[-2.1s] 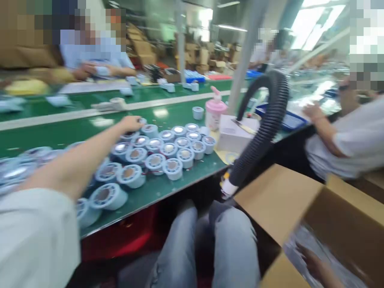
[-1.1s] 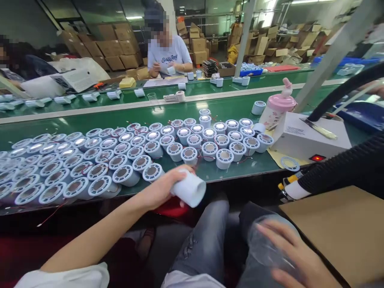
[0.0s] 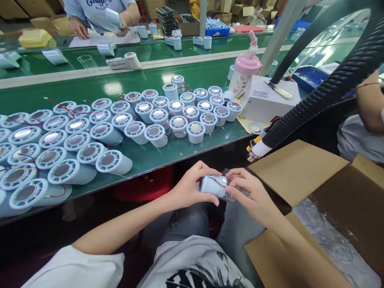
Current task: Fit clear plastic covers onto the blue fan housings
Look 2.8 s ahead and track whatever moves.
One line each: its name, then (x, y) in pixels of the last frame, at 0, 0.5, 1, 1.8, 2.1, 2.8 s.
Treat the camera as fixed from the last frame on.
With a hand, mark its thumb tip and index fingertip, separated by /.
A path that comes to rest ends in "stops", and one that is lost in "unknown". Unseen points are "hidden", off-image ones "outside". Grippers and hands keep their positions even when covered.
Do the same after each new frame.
light blue fan housing: (214, 186) (219, 186) (223, 193) (222, 196) (223, 197) (222, 191)
clear plastic cover: (229, 189) (229, 189) (233, 195) (232, 198) (233, 199) (231, 194)
left hand: (222, 206)/(222, 178) (221, 203)/(223, 173) (221, 217)/(230, 175) (217, 220)/(231, 180) (216, 223)/(231, 180) (221, 210)/(225, 176)
right hand: (228, 188)/(230, 198) (230, 205)/(226, 184) (237, 205)/(232, 184) (238, 186)/(230, 187) (236, 181)/(227, 201) (237, 201)/(234, 185)

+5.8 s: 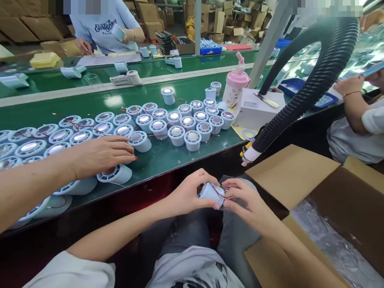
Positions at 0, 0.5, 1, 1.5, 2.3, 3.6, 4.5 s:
light blue fan housing: (212, 194) (223, 193) (225, 200) (225, 198) (234, 177) (234, 189) (235, 210)
clear plastic cover: (230, 194) (234, 195) (235, 202) (235, 201) (236, 185) (240, 195) (244, 216)
left hand: (222, 210)/(221, 189) (223, 212)/(227, 179) (221, 225)/(231, 181) (221, 219)/(229, 178) (236, 177)/(237, 164) (227, 203)/(232, 175) (223, 236)/(242, 195)
right hand: (225, 203)/(225, 207) (237, 198)/(236, 192) (236, 214)/(234, 190) (238, 201)/(233, 188) (242, 183)/(241, 181) (242, 196)/(243, 187) (249, 195)/(241, 212)

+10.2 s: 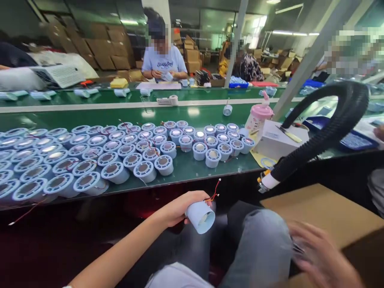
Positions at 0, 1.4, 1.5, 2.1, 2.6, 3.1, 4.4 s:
light blue fan housing: (201, 216) (230, 226) (232, 226) (233, 228) (235, 231) (253, 199) (245, 224)
clear plastic cover: (298, 250) (241, 229) (242, 229) (243, 231) (245, 235) (257, 209) (255, 229)
left hand: (209, 196)/(210, 208) (230, 256)/(235, 210) (230, 257)/(237, 210) (229, 261)/(239, 213) (227, 263)/(241, 217) (248, 198)/(251, 185) (239, 250)/(242, 209)
right hand: (270, 250)/(264, 225) (242, 250)/(239, 222) (244, 250)/(241, 221) (247, 234)/(242, 221) (248, 220)/(240, 232) (262, 203)/(255, 203) (265, 234)/(243, 215)

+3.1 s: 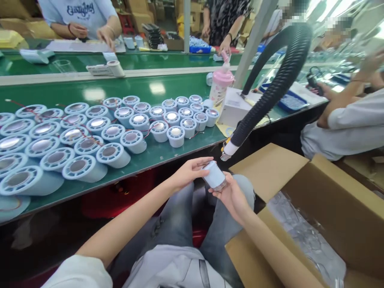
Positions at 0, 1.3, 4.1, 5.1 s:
light blue fan housing: (214, 175) (202, 205) (160, 90) (160, 90)
clear plastic cover: (218, 183) (212, 207) (161, 95) (161, 95)
light blue fan housing: hidden hidden (184, 203) (210, 201)
left hand: (211, 174)/(215, 160) (203, 227)/(206, 186) (191, 182)/(194, 193) (211, 222)/(215, 186)
right hand: (225, 174)/(220, 175) (225, 204)/(208, 191) unknown

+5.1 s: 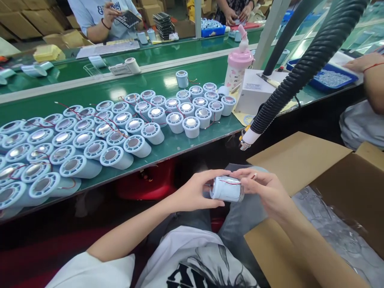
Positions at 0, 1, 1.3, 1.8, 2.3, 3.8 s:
light blue fan housing: (226, 189) (227, 191) (227, 194) (229, 196) (232, 174) (230, 195)
clear plastic cover: (236, 190) (238, 193) (238, 195) (240, 198) (238, 182) (240, 199)
left hand: (227, 208)/(231, 174) (224, 213)/(232, 175) (223, 216)/(232, 177) (222, 219)/(233, 179) (230, 177)/(233, 156) (230, 211)/(232, 179)
right hand: (238, 182)/(242, 191) (238, 198)/(235, 182) (240, 188)/(235, 183) (241, 177)/(233, 197) (239, 172)/(227, 177) (240, 217)/(240, 190)

